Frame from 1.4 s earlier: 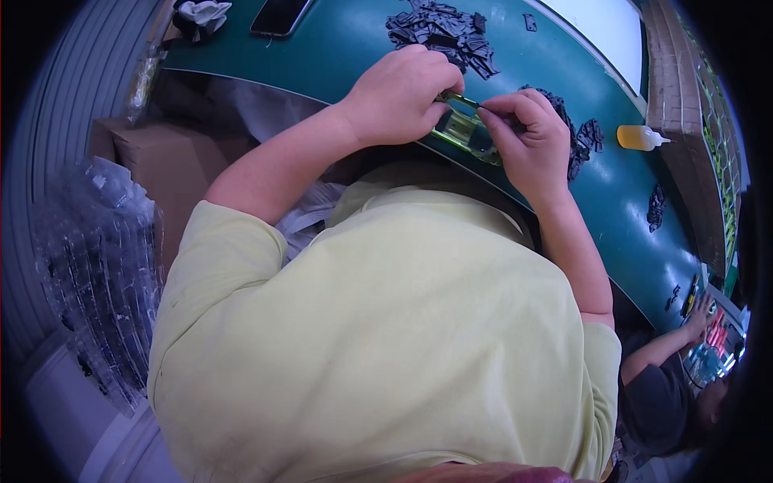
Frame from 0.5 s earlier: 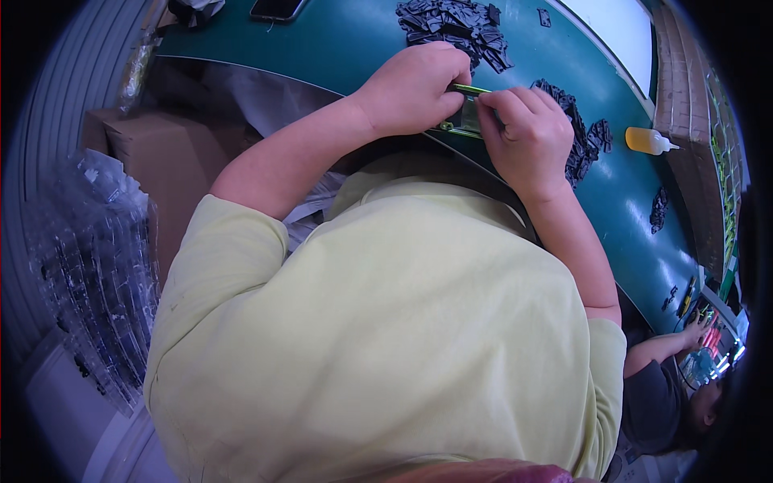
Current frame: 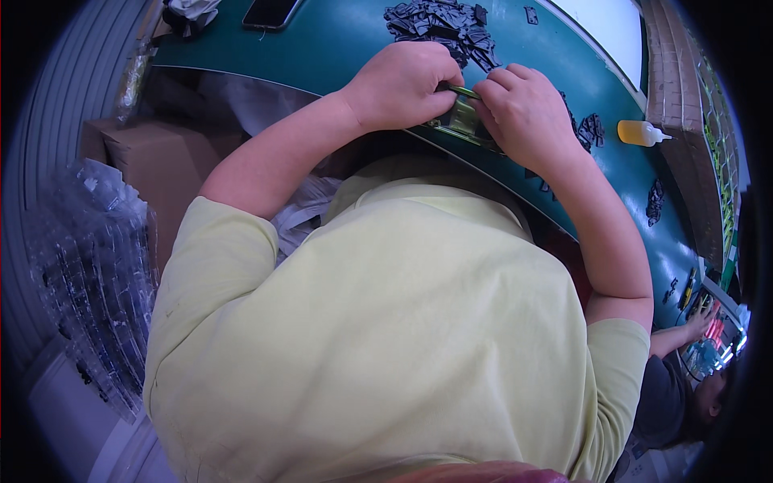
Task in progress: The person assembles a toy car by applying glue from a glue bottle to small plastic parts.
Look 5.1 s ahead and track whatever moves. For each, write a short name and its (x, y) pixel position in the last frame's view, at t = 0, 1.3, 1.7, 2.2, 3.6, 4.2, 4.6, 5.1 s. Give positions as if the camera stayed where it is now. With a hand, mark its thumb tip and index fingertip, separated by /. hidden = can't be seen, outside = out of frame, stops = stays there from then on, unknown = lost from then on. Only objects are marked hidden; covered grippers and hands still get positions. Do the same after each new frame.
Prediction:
small black plastic part: (531, 14) (531, 14) (529, 19) (526, 52) hidden hidden hidden hidden
left hand: (448, 92)/(451, 81) (447, 99)/(445, 89) (457, 125)/(457, 69) (441, 126)/(466, 82) (443, 124)/(458, 95) (444, 129)/(447, 119) (443, 131)/(448, 120) (447, 127)/(455, 117)
right hand: (483, 103)/(494, 102) (483, 111)/(482, 101) (528, 15)/(545, 24) (534, 67)/(534, 56) (478, 136)/(462, 125) (471, 136)/(477, 130) (484, 131)/(474, 129) (472, 136)/(471, 125)

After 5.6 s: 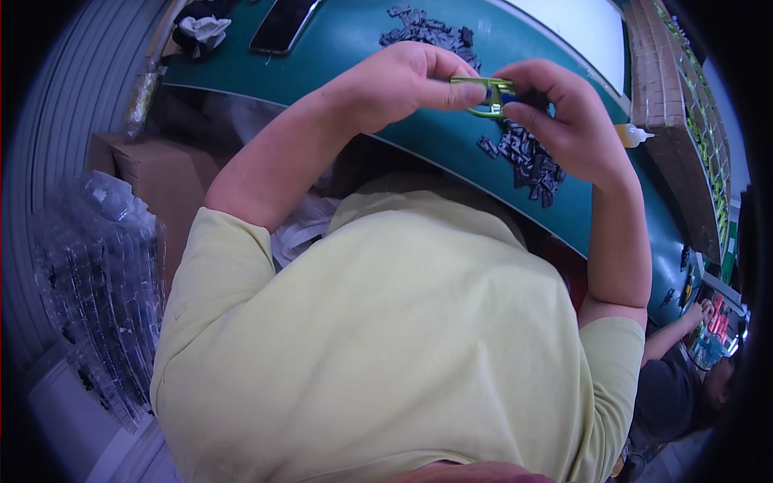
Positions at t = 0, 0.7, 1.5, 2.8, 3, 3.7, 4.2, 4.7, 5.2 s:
green toy car body: (486, 97) (550, 122) (551, 143) (548, 164) (557, 143) (553, 77) (569, 71) (565, 78) (564, 69)
left hand: (478, 98)/(477, 101) (565, 61)/(547, 74) (552, 81)/(547, 96) (562, 111)/(555, 113) (560, 84)/(550, 93) (540, 42)/(520, 58) (545, 28)/(534, 47) (550, 42)/(533, 56) (542, 31)/(529, 46)
right hand: (507, 112)/(500, 85) (575, 98)/(572, 89) (573, 117)/(574, 111) (563, 135)/(567, 127) (576, 117)/(571, 100) (546, 117)/(557, 105) (556, 110)/(568, 105) (550, 112)/(560, 103) (566, 112)/(563, 99)

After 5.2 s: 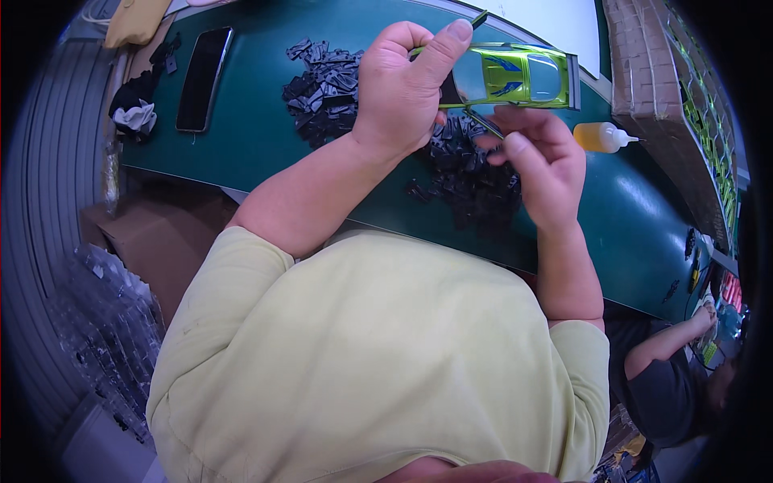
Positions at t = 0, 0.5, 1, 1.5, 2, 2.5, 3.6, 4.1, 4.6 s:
green toy car body: (500, 76) (523, 114) (521, 102) (506, 85) (512, 130) (508, 123) (667, 28) hidden hidden
glue bottle with amber liquid: (600, 138) (600, 138) (600, 138) (600, 138) (600, 138) (600, 138) (600, 138) (600, 138) (622, 145)
left hand: (458, 33)/(447, 56) (490, 70)/(472, 80) (491, 61)/(462, 73) (464, 32)/(457, 59) (497, 74)/(489, 98) (481, 57)/(479, 83) (461, 58)/(464, 60) (485, 62)/(464, 30) (488, 207)/(508, 126)
right hand: (510, 133)/(506, 114) (504, 138)/(487, 136) (498, 134)/(494, 151) (529, 141)/(552, 127) (504, 164)/(543, 68) (507, 157)/(542, 78) unknown

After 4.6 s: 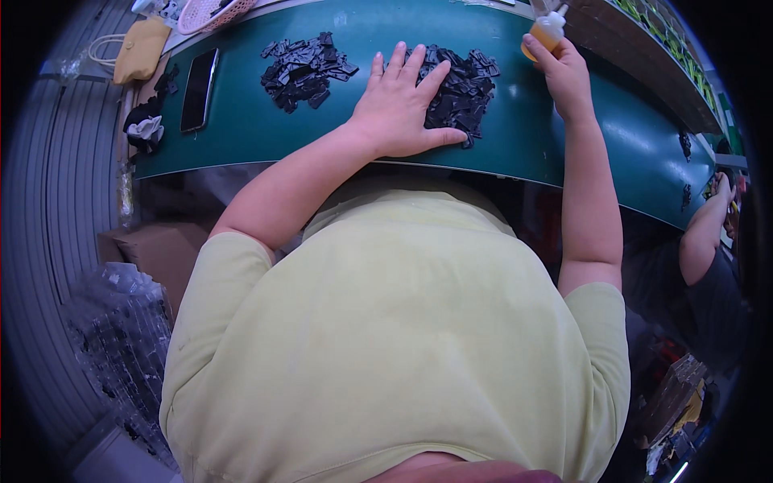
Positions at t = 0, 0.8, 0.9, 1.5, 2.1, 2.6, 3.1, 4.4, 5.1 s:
glue bottle with amber liquid: (545, 35) (621, 161) (619, 160) (614, 120) (622, 14) outside (521, 14) (517, 13) (512, 25)
small black plastic part: hidden hidden hidden hidden (512, 80) (455, 35) (441, 41) (448, 55) (459, 62)
left hand: (455, 136)/(444, 60) (505, 60)/(491, 47) (509, 78)/(488, 63) (503, 91)/(484, 75) (508, 76)/(510, 62) (447, 32)/(445, 31) (439, 38)/(451, 34) (442, 46)/(445, 45) (448, 56)/(457, 55)
right hand: (526, 41)/(533, 39) (630, 165)/(611, 145) (626, 162)/(610, 147) (622, 122)/(611, 111) (639, 27)/(628, 10) (571, 10)/(562, 3) (545, 15)/(516, 12) (517, 35)/(530, 15) (504, 45)/(522, 24)

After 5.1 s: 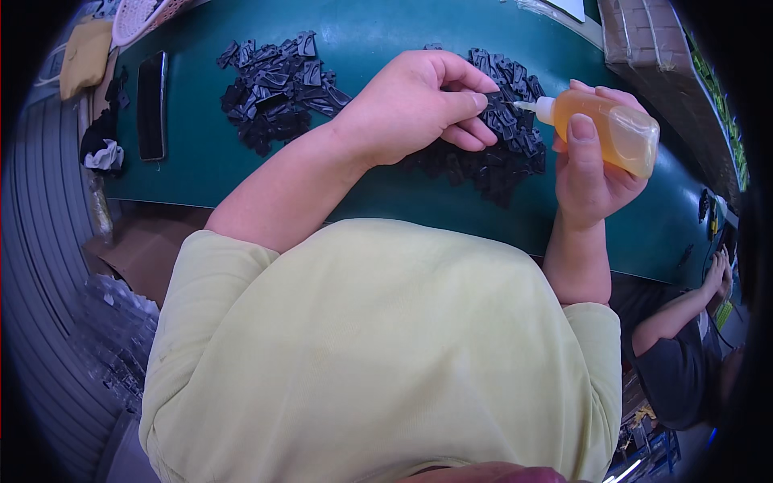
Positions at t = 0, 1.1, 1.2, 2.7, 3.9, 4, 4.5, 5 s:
glue bottle with amber liquid: (601, 129) (597, 122) (597, 122) (588, 123) (665, 131) (666, 122) (646, 105) (633, 85)
small black plastic part: (494, 101) (494, 107) (495, 107) (493, 103) outside outside outside outside
left hand: (481, 92)/(493, 87) (489, 105)/(496, 98) (489, 105)/(496, 98) (485, 99)/(493, 91) outside outside (294, 12)/(281, 13) (397, 34)/(372, 39)
right hand: (568, 119)/(603, 96) (567, 113)/(599, 89) (572, 111)/(599, 89) (566, 118)/(586, 89) (678, 130)/(660, 91) (679, 125)/(661, 88) (661, 106)/(639, 74) (644, 84)/(622, 52)

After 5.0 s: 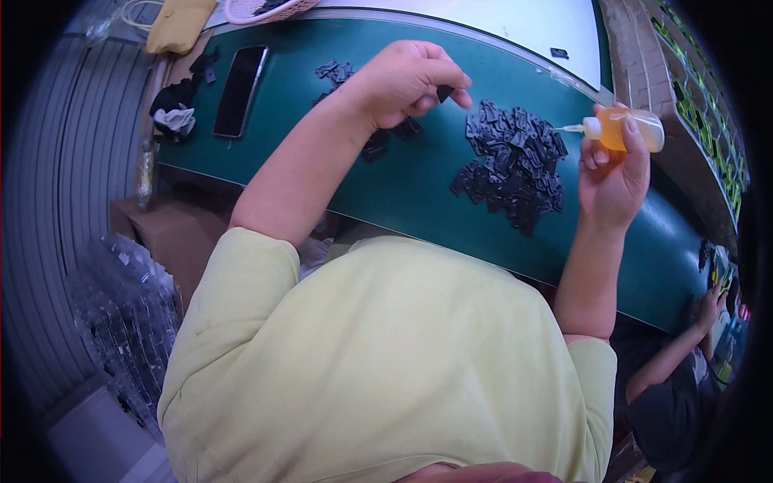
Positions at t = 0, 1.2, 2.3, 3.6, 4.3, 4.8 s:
glue bottle with amber liquid: (626, 130) (578, 130) (566, 136) (627, 141) (610, 137) (591, 139)
small black plastic part: (444, 92) (499, 128) (501, 134) hidden (516, 123) (511, 135)
left hand: (467, 86)/(449, 85) (502, 128)/(504, 123) (501, 123)/(503, 124) (495, 113)/(467, 94) (513, 117)/(507, 123) (508, 134)/(509, 126)
right hand: (632, 127)/(619, 107) (565, 124)/(575, 110) (554, 133)/(564, 114) (634, 138)/(619, 116) (613, 131)/(606, 115) (580, 131)/(590, 118)

